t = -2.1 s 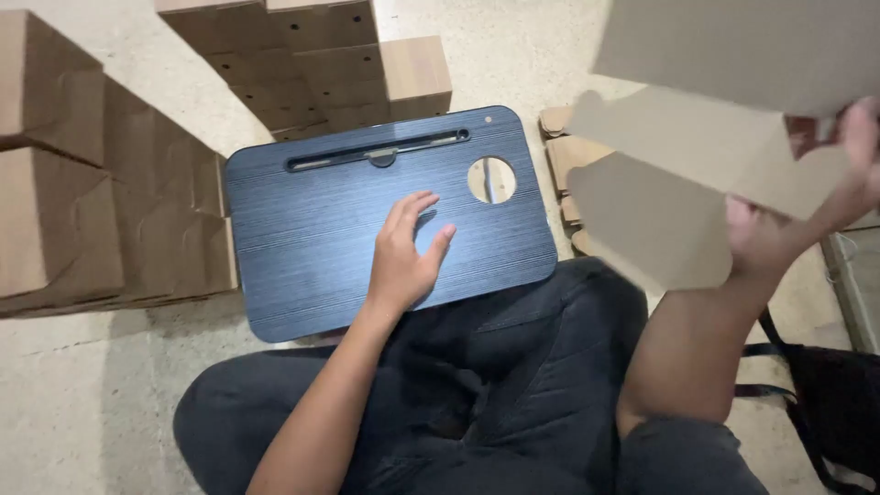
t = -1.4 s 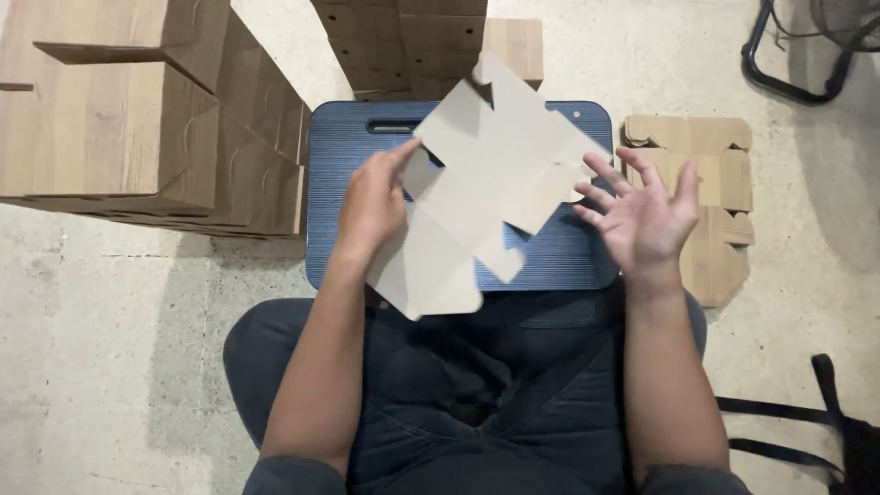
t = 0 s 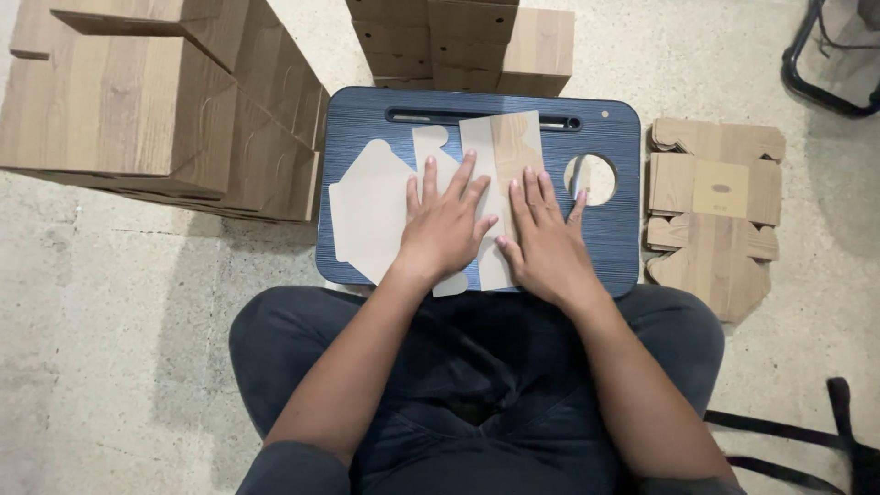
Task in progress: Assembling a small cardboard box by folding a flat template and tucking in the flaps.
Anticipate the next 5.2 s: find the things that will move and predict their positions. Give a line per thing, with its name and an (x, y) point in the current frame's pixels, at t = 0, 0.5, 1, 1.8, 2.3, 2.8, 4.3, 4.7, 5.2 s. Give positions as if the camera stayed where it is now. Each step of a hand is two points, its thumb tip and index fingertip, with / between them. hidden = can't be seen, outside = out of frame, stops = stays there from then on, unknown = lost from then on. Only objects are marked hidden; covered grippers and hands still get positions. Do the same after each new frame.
left hand: (493, 218)/(486, 180) (519, 235)/(502, 178) (510, 239)/(502, 180) (519, 244)/(501, 181) (520, 241)/(501, 180) (514, 234)/(501, 180) (389, 146)/(376, 131) (503, 233)/(476, 177) (502, 239)/(478, 179)
right hand: (498, 237)/(511, 182) (510, 261)/(518, 205) (487, 202)/(514, 157) (491, 217)/(517, 175) (502, 272)/(531, 224) (508, 256)/(536, 199) (488, 270)/(499, 206) (496, 270)/(503, 208) (475, 246)/(507, 192)

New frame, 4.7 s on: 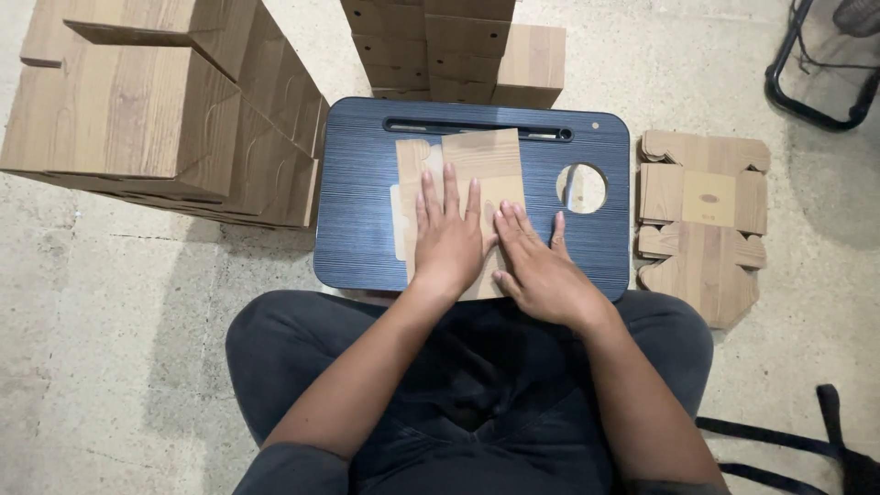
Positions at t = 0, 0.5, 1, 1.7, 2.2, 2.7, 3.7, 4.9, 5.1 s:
flat die-cut cardboard box template: (461, 216) (459, 216) (460, 216) (463, 214) (461, 214) (481, 206) (501, 214) (492, 207) (489, 207)
left hand: (499, 239)/(473, 184) (498, 244)/(475, 186) (500, 243)/(474, 184) (502, 244)/(477, 186) (498, 241)/(427, 186) (488, 196)/(462, 173) (543, 236)/(543, 202) (518, 244)/(501, 206) (510, 248)/(493, 203)
right hand: (492, 274)/(499, 214) (472, 250)/(503, 199) (488, 272)/(512, 230) (505, 248)/(523, 219) (518, 237)/(526, 206) (517, 236)/(523, 207) (558, 207)/(527, 206) (535, 209)/(557, 183) (531, 218)/(546, 176)

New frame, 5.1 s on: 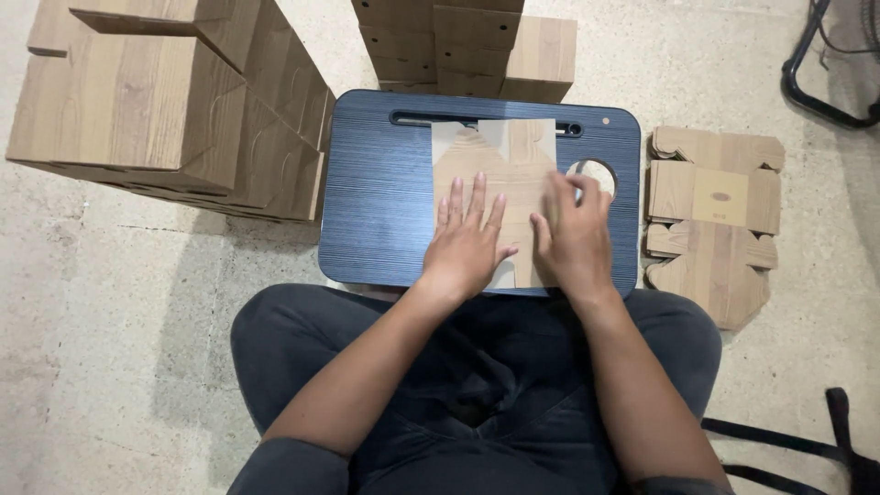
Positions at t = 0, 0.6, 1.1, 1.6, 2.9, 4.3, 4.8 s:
flat die-cut cardboard box template: (495, 203) (496, 203) (495, 203) (493, 203) (476, 203) (441, 202) (441, 200)
left hand: (515, 246)/(499, 199) (516, 222)/(474, 172) (527, 245)/(469, 192) (541, 291)/(479, 231) (397, 211)/(405, 137) (522, 264)/(526, 235) (516, 255)/(525, 237)
right hand: (537, 216)/(554, 173) (501, 247)/(499, 199) (503, 253)/(501, 195) (498, 248)/(500, 195) (602, 222)/(609, 161) (552, 232)/(594, 173) (542, 238)/(583, 173)

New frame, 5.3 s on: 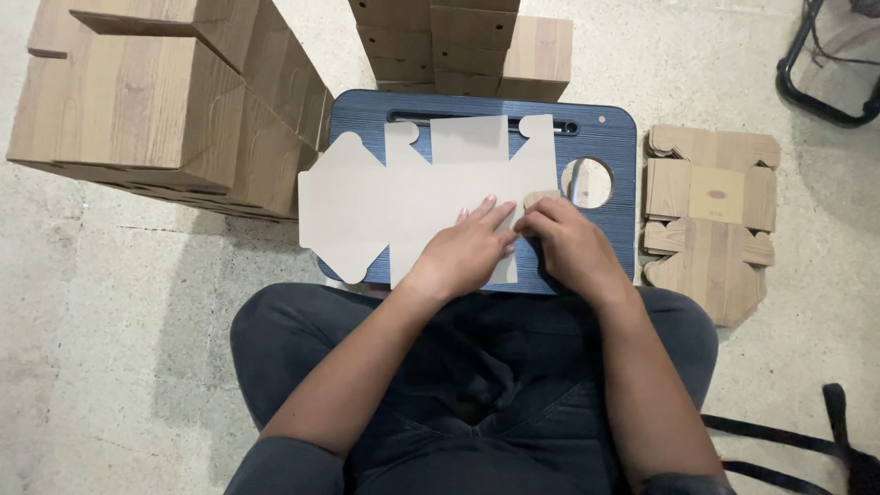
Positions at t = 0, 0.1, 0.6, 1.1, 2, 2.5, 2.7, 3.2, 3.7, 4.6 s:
flat die-cut cardboard box template: (437, 201) (438, 200) (450, 214) (451, 205) (464, 197) (462, 196) (464, 196) (463, 194) (499, 181) (506, 172)
left hand: (508, 252)/(515, 230) (504, 271)/(504, 213) (487, 307)/(502, 228) (465, 238)/(441, 185) (489, 240)/(456, 175) (477, 243)/(451, 177) (498, 241)/(452, 178) (471, 243)/(453, 176) (474, 303)/(479, 195) (472, 219)/(463, 189)
right hand: (536, 232)/(522, 238) (545, 239)/(521, 226) (538, 322)/(539, 241) (497, 257)/(536, 220) (515, 243)/(552, 205) (527, 244)/(553, 207) (506, 241)/(549, 203) (530, 240)/(543, 204) (566, 234)/(585, 209) (540, 216)/(572, 156)

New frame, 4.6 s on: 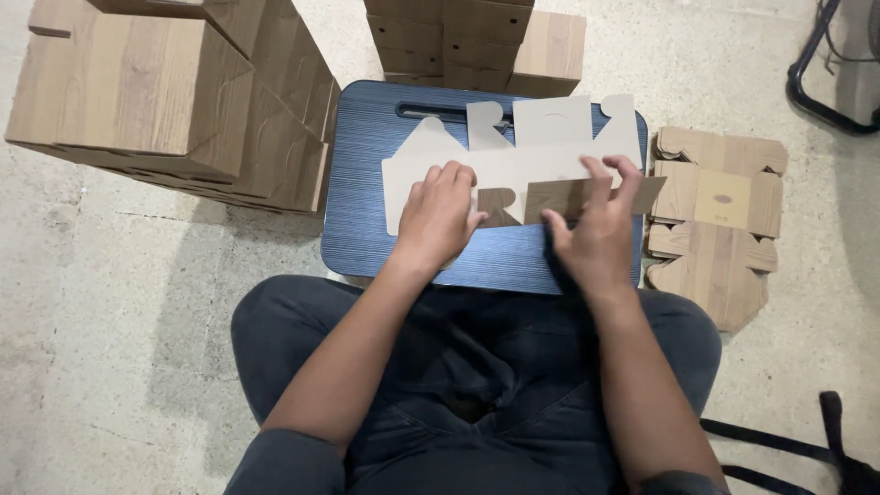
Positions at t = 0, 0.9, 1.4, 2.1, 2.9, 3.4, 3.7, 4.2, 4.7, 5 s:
flat die-cut cardboard box template: (516, 170) (515, 168) (513, 169) (530, 174) (523, 163) (536, 165) stops
left hand: (479, 217)/(470, 186) (477, 227)/(461, 181) (476, 224)/(460, 178) (461, 283)/(478, 198) (458, 215)/(436, 172) (472, 219)/(459, 174) (473, 221)/(461, 174) (441, 226)/(454, 173) (453, 227)/(451, 173) (459, 221)/(450, 170)
right hand: (549, 216)/(585, 156) (509, 227)/(538, 169) (510, 224)/(540, 165) (530, 226)/(550, 184) (520, 218)/(517, 216) (489, 223)/(533, 211) (491, 222)/(534, 212) (501, 226)/(529, 213) stops

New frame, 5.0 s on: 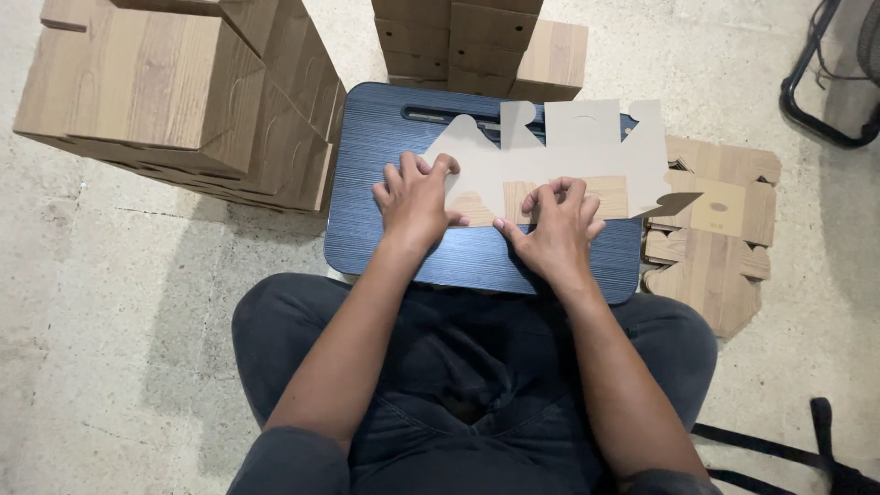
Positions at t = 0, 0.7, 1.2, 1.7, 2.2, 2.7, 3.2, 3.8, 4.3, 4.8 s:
flat die-cut cardboard box template: (540, 168) (540, 169) (540, 167) (540, 169) (541, 168) (541, 166) (535, 200) (513, 238) (483, 211) (464, 189)
left hand: (461, 222)/(454, 172) (434, 230)/(424, 167) (482, 230)/(435, 162) (448, 232)/(416, 165) (423, 234)/(398, 160) (493, 203)/(478, 175) (503, 238)/(496, 229) (503, 239)/(522, 212) (494, 221)/(475, 175) (473, 223)/(423, 180)
right hand: (504, 228)/(530, 214) (504, 227)/(531, 214) (503, 227)/(531, 215) (503, 226)/(530, 215) (503, 227)/(532, 214) (523, 227)/(567, 169) (565, 206)/(571, 204) (565, 219)/(555, 214) (580, 203)/(577, 190) (543, 271)/(538, 221)

